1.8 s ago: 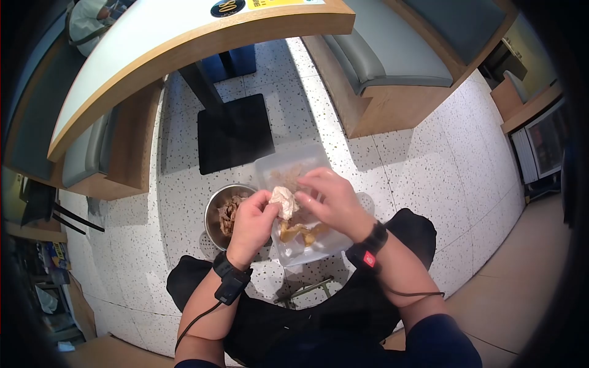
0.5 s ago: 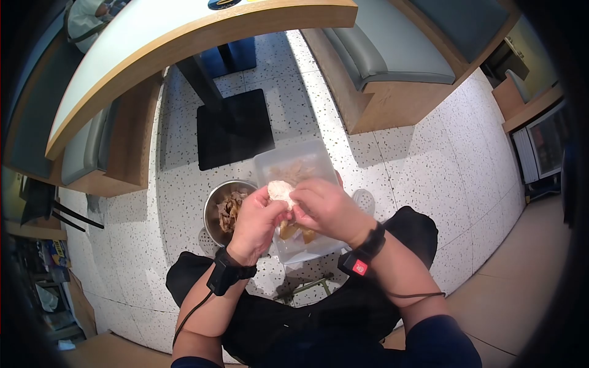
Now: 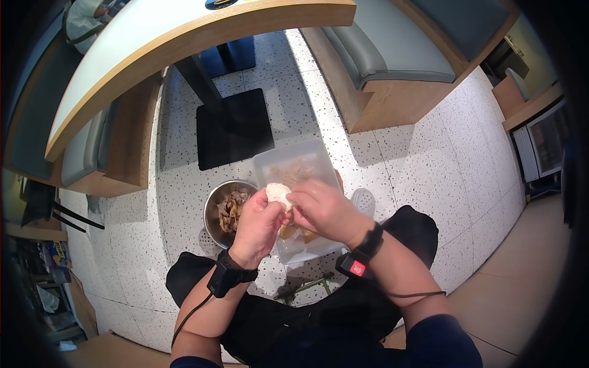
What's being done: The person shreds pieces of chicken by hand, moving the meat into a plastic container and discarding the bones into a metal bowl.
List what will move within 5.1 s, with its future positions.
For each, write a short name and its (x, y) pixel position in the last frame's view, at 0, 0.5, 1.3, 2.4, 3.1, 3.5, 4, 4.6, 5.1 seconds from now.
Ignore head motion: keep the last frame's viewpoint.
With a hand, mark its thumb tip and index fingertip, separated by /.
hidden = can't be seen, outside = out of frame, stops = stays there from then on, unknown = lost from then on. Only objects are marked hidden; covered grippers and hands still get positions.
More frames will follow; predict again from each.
piece of white chicken meat: (279, 195) (287, 201) (274, 204) hidden (287, 192) (279, 197) (288, 203) (279, 200) (282, 199)
left hand: (284, 204)/(289, 191) (288, 210)/(294, 195) (278, 213)/(283, 196) (298, 210)/(289, 205) (280, 199)/(283, 189) (285, 201)/(284, 200) (293, 208)/(291, 207) (280, 206)/(277, 200) (291, 207)/(291, 196)
right hand: (297, 212)/(293, 198) (303, 200)/(302, 196) (314, 183)/(312, 177) (300, 206)/(301, 199) (304, 205)/(303, 195) (295, 203)/(296, 195) (305, 200)/(309, 198) (312, 190)/(308, 195) (301, 204)/(299, 206)

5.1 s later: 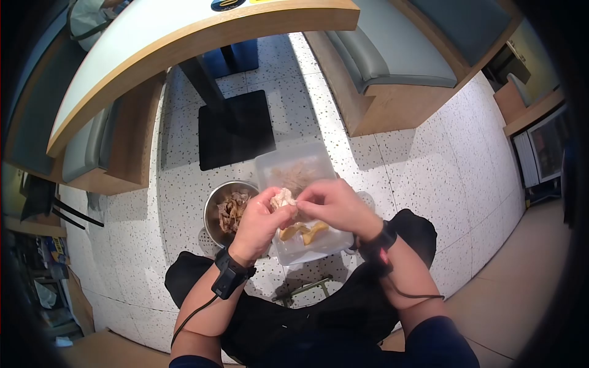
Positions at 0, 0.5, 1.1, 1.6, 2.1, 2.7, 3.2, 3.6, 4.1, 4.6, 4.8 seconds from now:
left hand: (292, 208)/(292, 197) (294, 205)/(296, 199) (292, 212)/(295, 207) (290, 208)/(289, 202) (296, 204)/(297, 201) (295, 210)/(299, 203) (290, 207)/(295, 193) (292, 207)/(292, 202) (296, 210)/(296, 209) (289, 203)/(290, 199) (295, 207)/(296, 204)
right hand: (301, 205)/(300, 207) (300, 203)/(301, 200) (299, 212)/(305, 206) (311, 199)/(313, 198) (301, 208)/(301, 207) (320, 185)/(324, 183) (301, 201)/(304, 197) (300, 207)/(304, 202) (303, 202)/(308, 201) (307, 195)/(309, 191) (300, 209)/(300, 203)

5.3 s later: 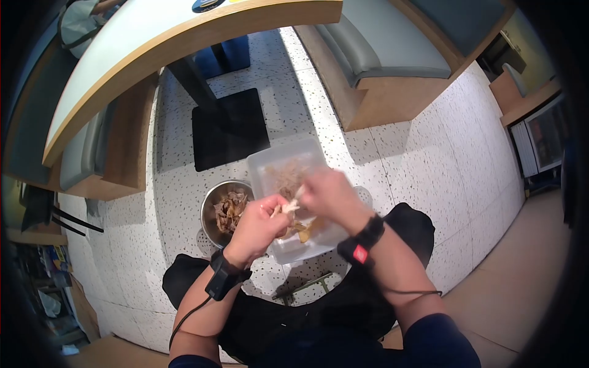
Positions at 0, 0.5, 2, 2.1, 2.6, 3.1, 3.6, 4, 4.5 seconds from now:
piece of white chicken meat: (286, 209) (278, 196) (279, 213) (274, 210) (273, 205) (279, 199) (280, 199) (285, 214) (269, 197)
left hand: (292, 215)/(291, 211) (280, 199)/(282, 197) (287, 215)/(284, 216) (280, 210)/(277, 211) (280, 210)/(274, 206) (277, 207)/(283, 187) (284, 205)/(281, 201) (285, 211)/(282, 208) (268, 197)/(264, 190)
right hand: (301, 195)/(305, 192) (303, 192)/(307, 191) (312, 175)/(317, 174) (313, 176)/(318, 174) (303, 182)/(311, 178) (289, 201)/(294, 200) (289, 202)/(293, 197) (298, 189)/(304, 185) (297, 185)/(296, 187)

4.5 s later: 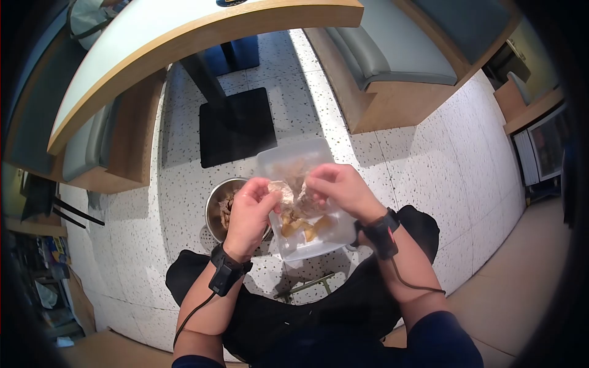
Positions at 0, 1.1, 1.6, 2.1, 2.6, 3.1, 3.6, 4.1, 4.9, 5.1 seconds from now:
piece of white chicken meat: (281, 193) (279, 198) (285, 202) (282, 193) (284, 200) (288, 205) (285, 192) (287, 196) (288, 196) (292, 192)
left hand: (280, 194)/(276, 187) (286, 203)/(287, 194) (296, 208)/(294, 204) (290, 197)/(292, 191) (294, 206)/(296, 201) (298, 212)/(298, 210) (292, 198)/(295, 196) (294, 198)/(294, 198) (291, 200)/(296, 191) (292, 200)/(296, 189)
right hand: (309, 183)/(308, 185) (312, 186)/(309, 192) (300, 206)/(301, 203) (304, 192)/(304, 196) (299, 205)/(299, 206) (308, 197)/(311, 195) (298, 198)/(298, 193) (300, 202)/(304, 198) (299, 198)/(302, 196) (297, 200)/(298, 195)

